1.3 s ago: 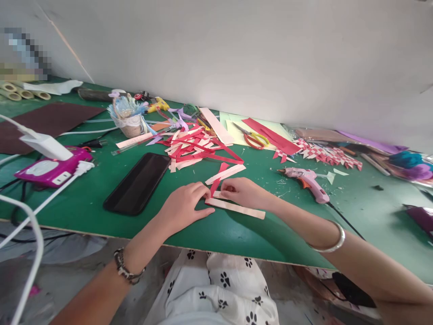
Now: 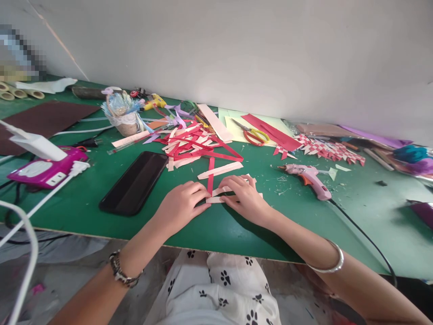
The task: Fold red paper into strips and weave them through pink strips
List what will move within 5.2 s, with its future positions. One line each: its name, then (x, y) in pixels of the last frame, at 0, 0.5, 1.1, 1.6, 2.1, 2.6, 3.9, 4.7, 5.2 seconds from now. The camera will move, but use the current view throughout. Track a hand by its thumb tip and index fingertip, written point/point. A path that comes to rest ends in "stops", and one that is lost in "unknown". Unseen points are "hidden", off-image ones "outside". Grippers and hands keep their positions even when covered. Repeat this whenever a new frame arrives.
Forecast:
folded red paper strip: (211, 177) (212, 177) (213, 176) (212, 176) (222, 179) stops
folded pink paper strip: (223, 200) (230, 201) (237, 205) (240, 204) (237, 202) (237, 202) (231, 201) (247, 193) (241, 194)
folded pink paper strip: (225, 190) (227, 187) (234, 187) (236, 191) (237, 193) (234, 195) (229, 198) (239, 192) (240, 192)
left hand: (210, 202)/(210, 200) (210, 202)/(211, 199) (210, 200)/(214, 195) (210, 200)/(212, 198) (211, 200)/(213, 198) (212, 202)/(209, 200) (213, 239)/(227, 205) (223, 241)/(233, 201) (222, 243)/(231, 200)
right hand: (224, 195)/(219, 193) (230, 184)/(229, 189) (242, 183)/(235, 183) (239, 190)/(238, 187) (245, 187)/(244, 193) (232, 199)/(229, 194) (235, 205)/(230, 203) (242, 199)/(246, 202) (244, 196)/(251, 203)

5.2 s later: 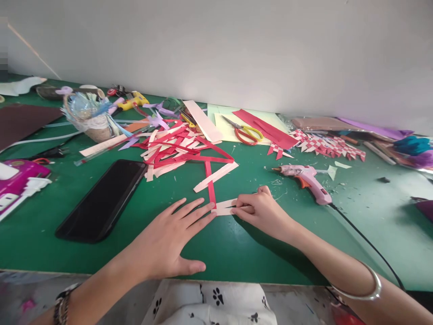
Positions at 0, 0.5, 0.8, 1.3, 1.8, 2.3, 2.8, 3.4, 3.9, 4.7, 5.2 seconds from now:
folded pink paper strip: (228, 211) (241, 212) stops
folded pink paper strip: (230, 203) (233, 204) (232, 202) (221, 208) (223, 209) (226, 209) (241, 211) stops
folded pink paper strip: (216, 176) (216, 176) (216, 176) (216, 176) (216, 176) (216, 176) (213, 181) (218, 187) (218, 184) (219, 184) (223, 184)
left hand: (207, 271)/(219, 215) (207, 268)/(219, 217) (206, 264)/(218, 218) (204, 258)/(217, 217) (206, 261)/(218, 216) (205, 261)/(218, 217) (204, 259)/(218, 217) (203, 258)/(218, 218) (201, 259)/(219, 217) (199, 255)/(219, 218) (202, 254)/(219, 218)
right hand: (234, 208)/(242, 216) (234, 206)/(233, 195) (237, 204)/(237, 205) (221, 200)/(233, 210) (227, 200)/(233, 210) (235, 198)/(243, 208) (217, 182)/(210, 178) (222, 186)/(221, 188) (223, 184)/(220, 181) (228, 181)/(219, 181) (222, 181)/(222, 185)

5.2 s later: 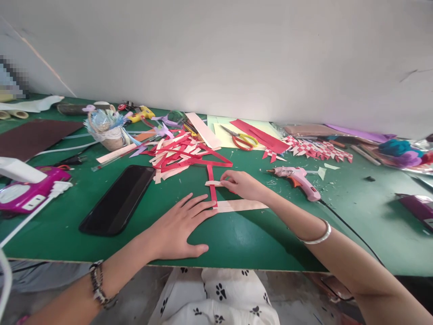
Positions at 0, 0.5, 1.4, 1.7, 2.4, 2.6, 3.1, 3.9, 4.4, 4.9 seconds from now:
folded pink paper strip: (223, 184) (224, 195) (228, 197) (227, 198) (237, 197) stops
long red paper strip: (214, 162) (214, 162) (214, 162) (214, 162) (214, 162) (214, 162) (213, 157) (256, 182) (261, 197) (261, 197)
right hand: (222, 181)/(223, 185) (225, 192)/(230, 196) (228, 196)/(231, 199) (227, 195)/(234, 200) (247, 194)/(255, 202) (263, 183)/(266, 190) (227, 163)/(225, 164) (268, 184)/(267, 183) (278, 205)/(275, 208) (277, 208)/(271, 210)

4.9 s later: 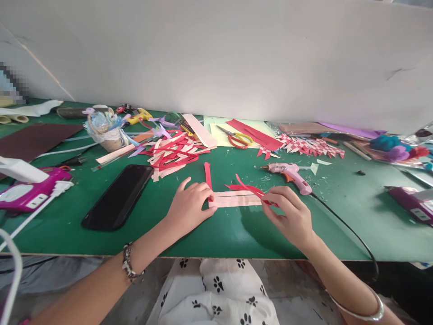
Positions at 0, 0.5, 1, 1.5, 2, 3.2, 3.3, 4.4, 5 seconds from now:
folded red paper strip: (209, 181) (209, 181) (209, 181) (209, 181) (209, 181) (198, 188) stops
folded pink paper strip: (237, 204) (237, 204) (237, 204) (237, 204) (237, 204) (225, 213) (227, 213) stops
folded pink paper strip: (237, 200) (237, 200) (237, 200) (237, 200) (237, 200) (226, 207) stops
folded pink paper strip: (235, 193) (235, 193) (235, 193) (235, 193) (235, 193) (224, 199) stops
long red paper strip: (252, 190) (250, 200) (245, 209) (263, 197) (260, 191) (258, 190) (252, 194) (248, 201) (249, 200)
left hand: (214, 204)/(212, 204) (216, 202)/(212, 205) (214, 201)/(214, 204) (212, 199)/(213, 205) (216, 204)/(212, 207) (198, 217)/(201, 207) (205, 220)/(210, 214) (216, 212)/(210, 213) (217, 212)/(210, 216)
right hand: (267, 201)/(262, 202) (263, 214)/(260, 218) (266, 226)/(266, 238) (266, 215)/(262, 216) (271, 202)/(271, 207) (261, 203)/(263, 208) (257, 208)/(259, 212) (258, 221)/(253, 220) (259, 221)/(253, 220)

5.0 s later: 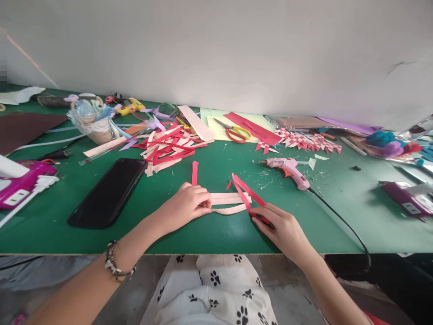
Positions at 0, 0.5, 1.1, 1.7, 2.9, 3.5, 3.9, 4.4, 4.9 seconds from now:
folded pink paper strip: (225, 211) (225, 207) (224, 203) stops
long red paper strip: (246, 196) (251, 194) (264, 189) (238, 191) (235, 201) (247, 230) (247, 230) (245, 227) (245, 224)
left hand: (213, 208)/(206, 212) (213, 203)/(212, 210) (213, 199)/(210, 204) (217, 206)/(215, 205) (232, 237)/(240, 218) (231, 235)/(243, 218) (230, 233)/(242, 218) (230, 232)/(242, 218) (224, 199)/(230, 195)
right hand: (257, 217)/(250, 216) (257, 216)/(250, 214) (256, 210)/(249, 210) (250, 213)/(243, 215) (240, 213)/(235, 206) (239, 190)/(229, 178) (231, 186)/(225, 177) (239, 199)/(236, 201) (241, 204)/(234, 207)

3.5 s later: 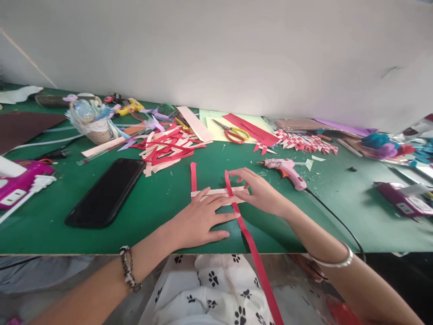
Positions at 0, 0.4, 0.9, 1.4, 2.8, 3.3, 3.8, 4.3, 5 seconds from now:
folded pink paper strip: (219, 191) (219, 191) (219, 191) (227, 189) (228, 193) (227, 194) (226, 192) stops
long red paper strip: (246, 230) (245, 231) (243, 227) (244, 224) (243, 227) (241, 228) (238, 229) (235, 230) (232, 229)
left hand: (229, 235)/(241, 219) (228, 233)/(241, 218) (228, 232)/(240, 218) (223, 199)/(229, 196) (230, 197)/(225, 197) (227, 197)/(224, 197) (223, 190)/(221, 197) (226, 198)/(228, 193) (225, 190)/(220, 198)
right hand: (237, 191)/(227, 178) (230, 187)/(223, 178) (237, 200)/(234, 201) (239, 205)/(233, 207) (241, 205)/(235, 208) (244, 205)/(241, 208) (241, 206)/(237, 209) (242, 207)/(236, 208) (242, 201)/(237, 202)

